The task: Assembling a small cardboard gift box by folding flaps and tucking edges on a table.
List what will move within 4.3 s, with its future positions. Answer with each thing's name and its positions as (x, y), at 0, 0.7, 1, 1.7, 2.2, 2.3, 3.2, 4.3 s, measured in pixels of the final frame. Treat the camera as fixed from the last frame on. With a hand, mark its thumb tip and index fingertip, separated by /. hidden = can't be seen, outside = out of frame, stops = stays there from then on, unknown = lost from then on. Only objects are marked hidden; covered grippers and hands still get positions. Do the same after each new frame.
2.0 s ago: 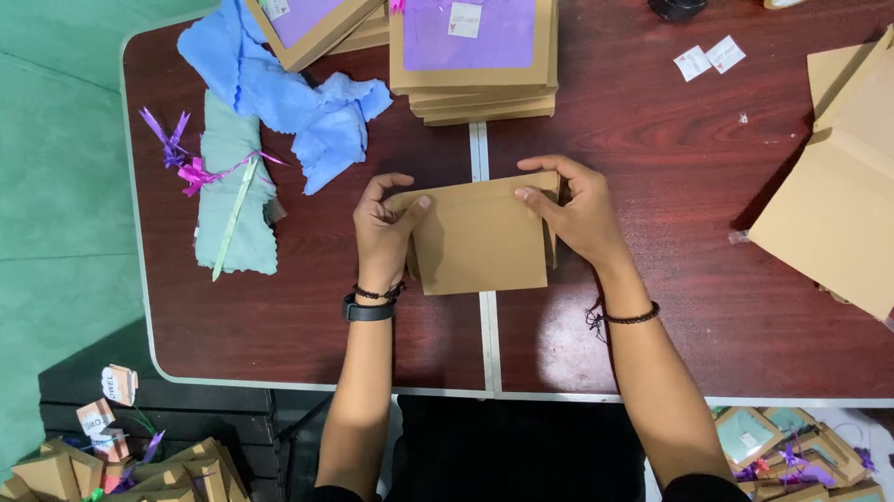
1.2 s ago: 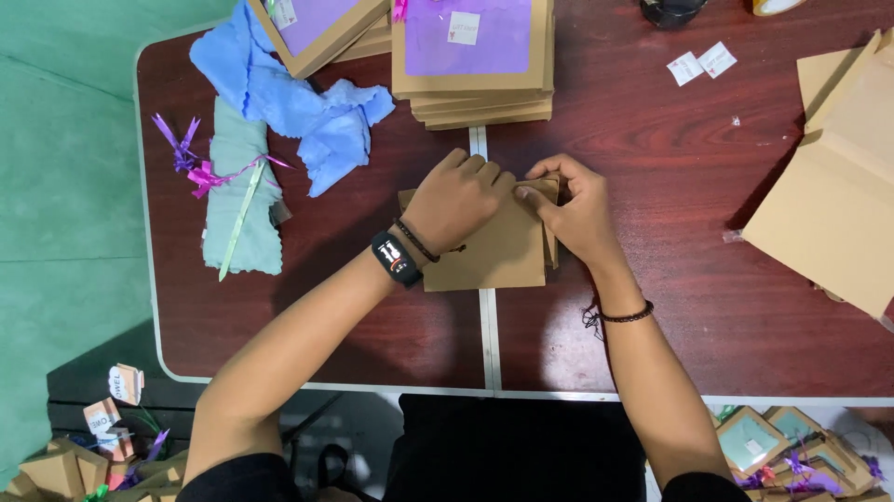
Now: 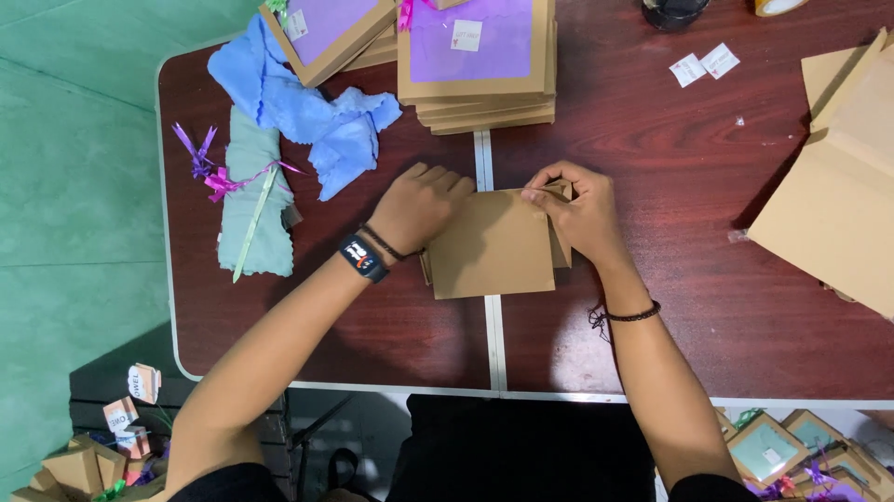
left hand: (461, 192)/(462, 189) (431, 211)/(427, 213) (432, 215)/(428, 211) (445, 209)/(449, 201) (513, 190)/(511, 193) (514, 189)/(509, 196) (421, 215)/(425, 209) (508, 202)/(512, 182)

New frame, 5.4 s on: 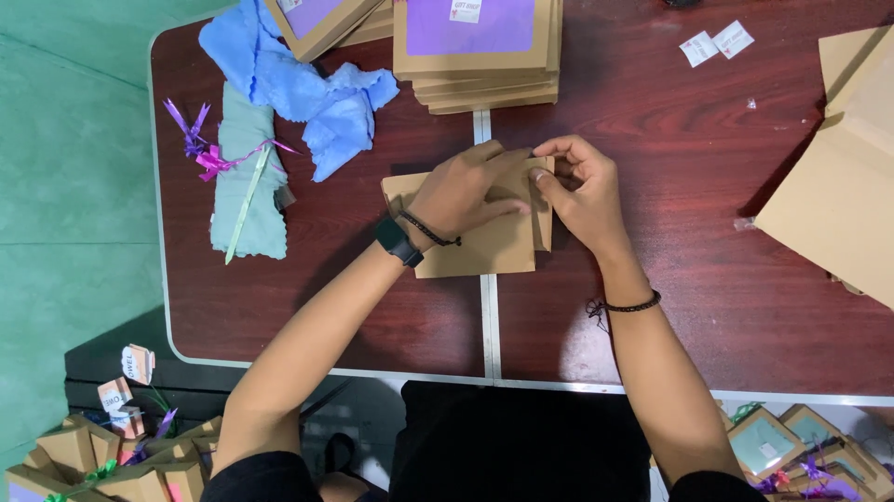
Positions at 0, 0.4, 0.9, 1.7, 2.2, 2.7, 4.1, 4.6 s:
small brown cardboard gift box: (471, 219) (470, 221) (471, 224) (471, 227) (472, 226) (470, 232) (482, 237) (490, 228)
left hand: (522, 208)/(520, 165) (512, 204)/(513, 167) (509, 186)/(517, 161) (511, 178)/(511, 171) (510, 177)/(508, 172) (515, 178)/(515, 173) (468, 186)/(462, 182) (414, 201)/(408, 201)
right hand: (538, 171)/(536, 155) (531, 174)/(531, 154) (535, 177)/(532, 157) (530, 177)/(529, 169) (530, 177)/(525, 165) (525, 178)/(526, 176) (530, 179)/(530, 175) (540, 166)/(543, 165)

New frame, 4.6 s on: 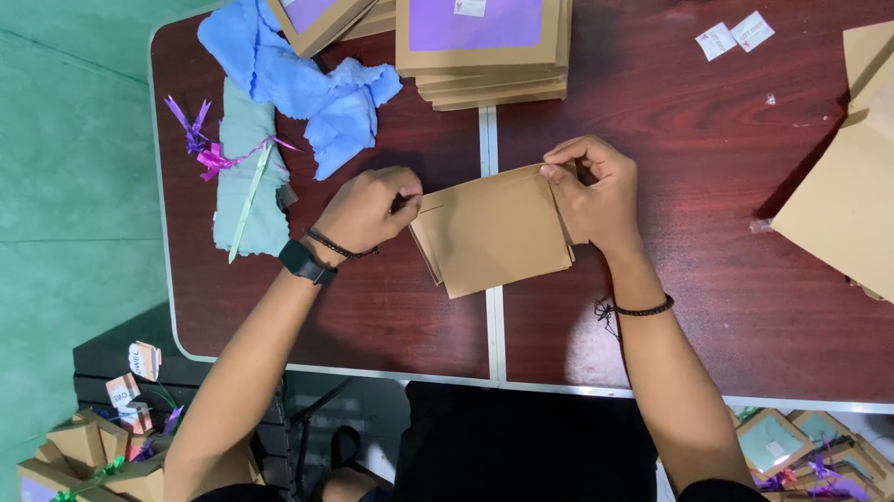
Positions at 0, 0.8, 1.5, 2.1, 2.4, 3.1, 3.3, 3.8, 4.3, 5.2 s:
small brown cardboard gift box: (496, 229) (494, 225) (486, 220) (489, 219) (488, 221) (483, 223) (484, 223) (488, 230) (479, 233) (480, 236)
left hand: (418, 201)/(412, 200) (411, 193)/(410, 193) (399, 182)/(399, 182) (399, 188)/(401, 185) (405, 192)/(408, 184) (419, 187)/(423, 179) (423, 185)/(425, 180) (458, 187)/(463, 183) (511, 179)/(513, 176) (450, 193)/(452, 190)
right hand: (548, 165)/(551, 164) (548, 163)/(552, 163) (546, 161)/(554, 162) (548, 159)/(555, 159) (547, 159)/(553, 160) (541, 167)/(546, 167) (542, 167)/(545, 165) (540, 172)/(543, 170) (536, 177)/(537, 175) (534, 177)/(532, 175)

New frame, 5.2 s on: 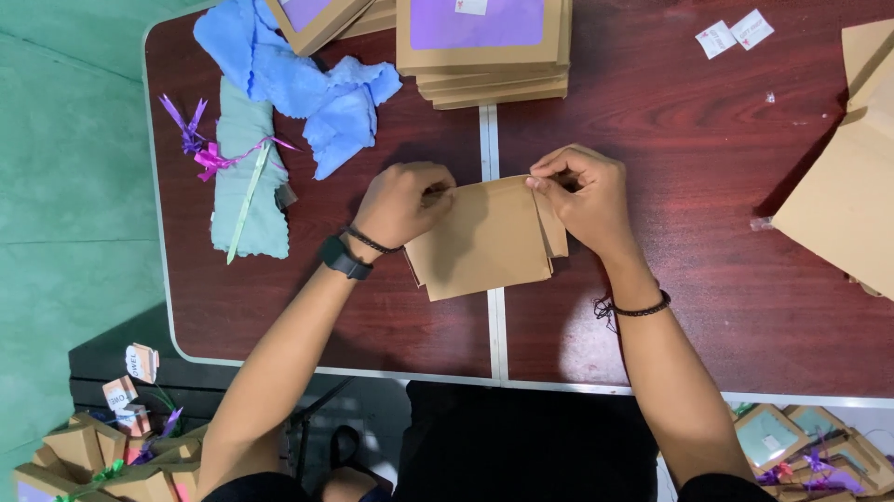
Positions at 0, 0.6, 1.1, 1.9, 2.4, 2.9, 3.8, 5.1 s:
small brown cardboard gift box: (482, 236) (476, 238) (484, 210) (490, 230) (489, 228) (488, 228) (517, 209) (500, 203)
left hand: (452, 192)/(453, 190) (524, 177)/(523, 174) (476, 205)/(476, 151) (467, 200)/(473, 174) (497, 184)/(506, 176) (517, 172)/(526, 164) (497, 165)/(502, 155) (458, 157)/(457, 153)
right hand: (536, 176)/(535, 174) (543, 176)/(539, 176) (550, 154)/(551, 148) (521, 184)/(525, 170) (530, 172)/(533, 168) (536, 169)/(539, 167) (579, 142)/(580, 144) (549, 155)/(560, 156)

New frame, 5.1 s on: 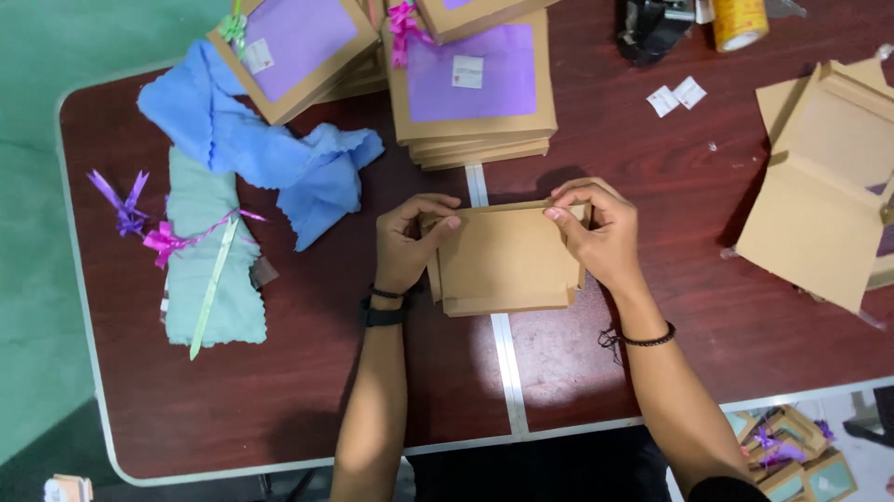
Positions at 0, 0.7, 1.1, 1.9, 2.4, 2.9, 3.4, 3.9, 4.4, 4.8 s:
left hand: (459, 218)/(456, 214) (470, 223)/(473, 216) (472, 223)/(471, 216) (469, 221)/(466, 216) (473, 227)/(467, 221) (470, 224)/(467, 216) (463, 214)/(464, 196) (458, 217)/(464, 207) stops
right hand: (545, 208)/(556, 208) (541, 210)/(547, 209) (543, 213)/(553, 204) (538, 213)/(542, 207) (537, 214)/(539, 211) (537, 211)/(542, 202) (552, 201)/(558, 197) (557, 195)/(563, 191) stops

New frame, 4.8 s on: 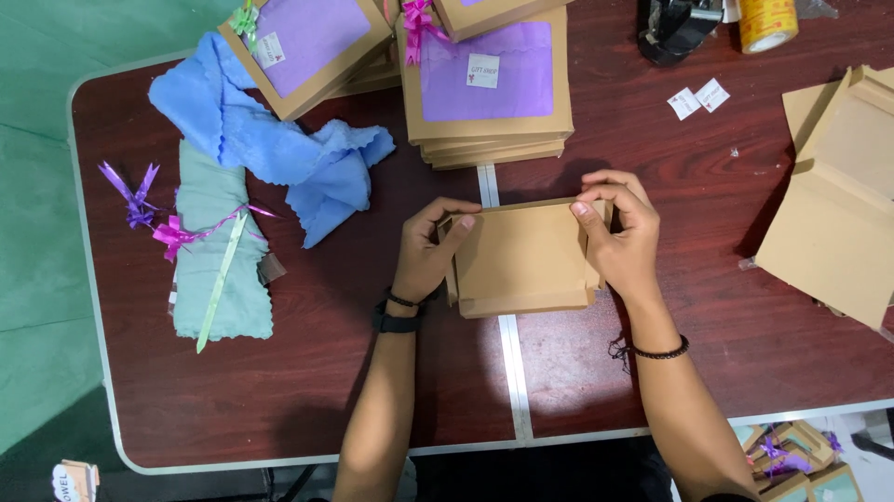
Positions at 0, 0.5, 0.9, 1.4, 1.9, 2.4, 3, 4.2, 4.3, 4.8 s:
small brown cardboard gift box: (524, 257) (526, 261) (527, 264) (535, 271) (543, 274) (545, 273) (552, 274) (568, 282) (571, 284) (584, 279)
left hand: (466, 217)/(477, 209) (479, 222)/(486, 217) (483, 222)/(488, 216) (495, 228)/(502, 222) (501, 231)/(510, 226) (502, 229)/(508, 224) (508, 234)/(515, 228) (516, 234)/(533, 232) (514, 235)/(533, 231) (524, 242)/(525, 207)
right hand: (576, 198)/(581, 198) (564, 209)/(568, 210) (561, 212)/(567, 213) (556, 219)/(565, 221) (553, 221)/(558, 227) (547, 222)/(553, 225) (540, 228)/(544, 230) (529, 238)/(534, 240) (534, 234)/(537, 239) (550, 224)/(552, 227)

